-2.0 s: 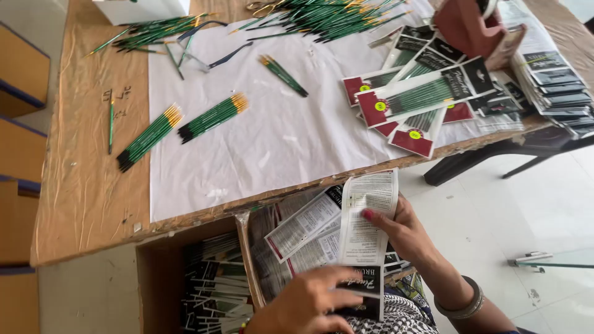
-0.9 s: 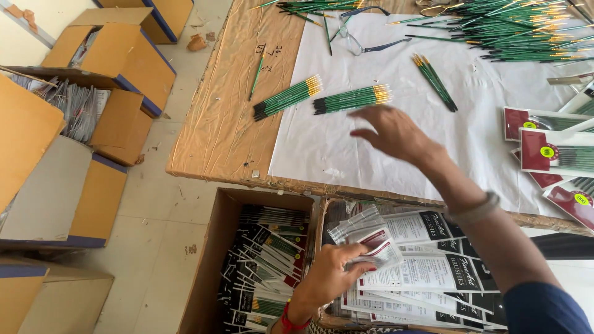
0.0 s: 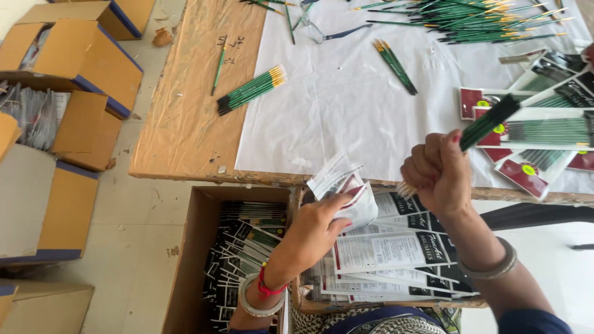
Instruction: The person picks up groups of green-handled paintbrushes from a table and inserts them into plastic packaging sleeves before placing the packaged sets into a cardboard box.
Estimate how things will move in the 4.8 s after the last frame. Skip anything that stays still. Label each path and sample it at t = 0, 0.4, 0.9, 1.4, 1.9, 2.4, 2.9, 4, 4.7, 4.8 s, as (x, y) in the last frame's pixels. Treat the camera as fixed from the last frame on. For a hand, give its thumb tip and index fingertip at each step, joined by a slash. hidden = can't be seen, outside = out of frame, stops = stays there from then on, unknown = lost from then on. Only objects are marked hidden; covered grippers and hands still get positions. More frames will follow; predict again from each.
bunch of green paintbrushes: (461, 142) (391, 180) hidden hidden hidden hidden hidden hidden (518, 112) (518, 112)
printed plastic brush sleeve: (354, 203) (361, 204) (383, 210) (386, 246) (390, 240) (389, 235) (396, 226) (383, 236) (436, 109) (436, 109)
printed plastic brush sleeve: (334, 181) (339, 177) (363, 175) (357, 209) (362, 211) (363, 200) (375, 201) (359, 202) (346, 196) (351, 203)
left hand: (354, 225)/(353, 200) (350, 215)/(358, 194) (367, 217)/(359, 211) (357, 206)/(358, 182) (376, 198)/(385, 194) (385, 212)/(391, 199) (383, 215)/(391, 202) (367, 224)/(365, 216) (349, 200)/(348, 182) (353, 203)/(353, 189)
right hand: (445, 135)/(436, 165) (362, 172)/(369, 177) (375, 228)/(374, 196) (380, 250)/(374, 243) (401, 228)/(394, 230) (386, 213)/(385, 197) (524, 210)/(520, 199) (399, 224)/(400, 219) (449, 184)/(456, 151) (408, 193)/(392, 177)

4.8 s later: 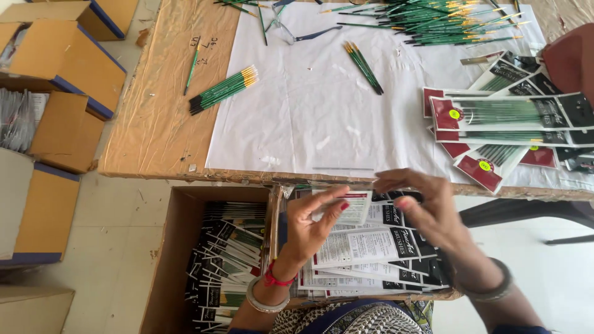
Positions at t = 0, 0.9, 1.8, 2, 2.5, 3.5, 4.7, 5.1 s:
bunch of green paintbrushes: (223, 90) (233, 95) (227, 89) (295, 106) (400, 119) (511, 99) (384, 126) (383, 127)
single green paintbrush: (192, 68) (192, 68) (204, 93) hidden hidden hidden hidden hidden
printed plastic brush sleeve: (342, 206) (299, 219) (306, 227) (315, 222) (345, 219) (398, 218) (361, 174) (360, 175)
left hand: (344, 206)/(343, 191) (315, 248)/(314, 243) (314, 250)/(312, 246) (327, 249)/(326, 242) (344, 224)/(343, 221) (400, 231)/(392, 218) (350, 101)/(356, 100) (359, 102)/(361, 104)
right hand: (399, 196)/(382, 179) (236, 106)/(226, 90) (222, 102)/(219, 90) (294, 128)/(291, 107) (383, 129)/(381, 134) (452, 114)/(445, 113) (357, 152)/(347, 142) (358, 151)/(347, 141)

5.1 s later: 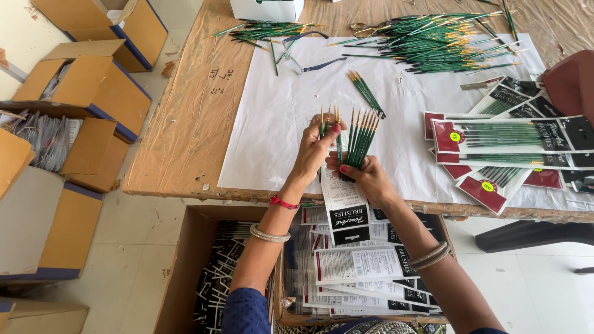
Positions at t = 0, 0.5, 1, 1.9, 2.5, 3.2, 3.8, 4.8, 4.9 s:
bunch of green paintbrushes: (357, 145) (352, 144) (346, 143) (345, 137) (346, 139) (350, 147) stops
left hand: (337, 124)/(342, 125) (338, 123)/(346, 125) (351, 130)/(355, 132) (365, 139)/(360, 137) (360, 135)/(364, 134) (358, 153)/(367, 150) (360, 166)/(363, 154) (349, 133)/(352, 130) (349, 133)/(353, 128)
right hand: (341, 167)/(332, 157) (341, 169)/(333, 157) (340, 169)/(332, 155) (340, 172)/(330, 159) (341, 172)/(332, 157) (338, 170)/(332, 174) (337, 173)/(336, 156) (338, 169)/(329, 162) (338, 169)/(329, 163)

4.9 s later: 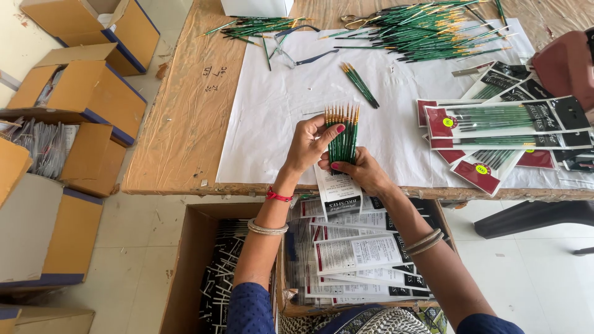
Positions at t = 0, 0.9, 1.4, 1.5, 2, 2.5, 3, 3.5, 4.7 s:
left hand: (341, 128)/(345, 123) (340, 127)/(341, 124) (338, 129)/(337, 126) (338, 129)/(338, 125) (337, 128)/(339, 127) (334, 127)/(334, 127) (330, 125)/(331, 123) (330, 126)/(332, 124) (327, 124)/(330, 119)

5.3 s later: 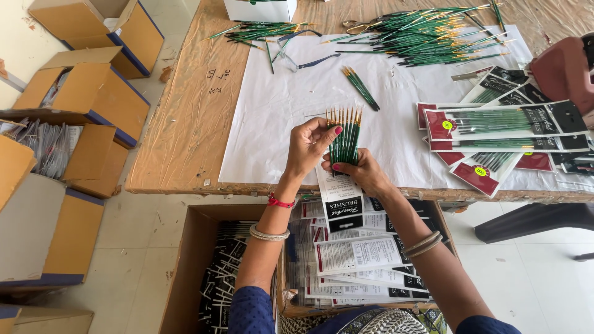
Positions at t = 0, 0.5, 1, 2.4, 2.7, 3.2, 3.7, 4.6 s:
left hand: (338, 129)/(338, 130) (342, 131)/(340, 128) (357, 132)/(358, 133) (356, 132)/(360, 131) (348, 130)/(351, 126) (330, 132)/(330, 128) stops

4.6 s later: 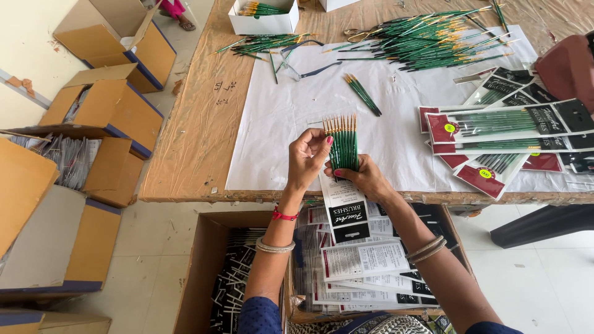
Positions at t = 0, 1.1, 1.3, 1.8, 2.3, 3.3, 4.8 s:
left hand: (331, 140)/(330, 139) (338, 141)/(339, 133) (340, 141)/(342, 138) (341, 141)/(340, 138) (340, 138)/(343, 135) (347, 140)/(344, 135) (344, 138)/(347, 141)

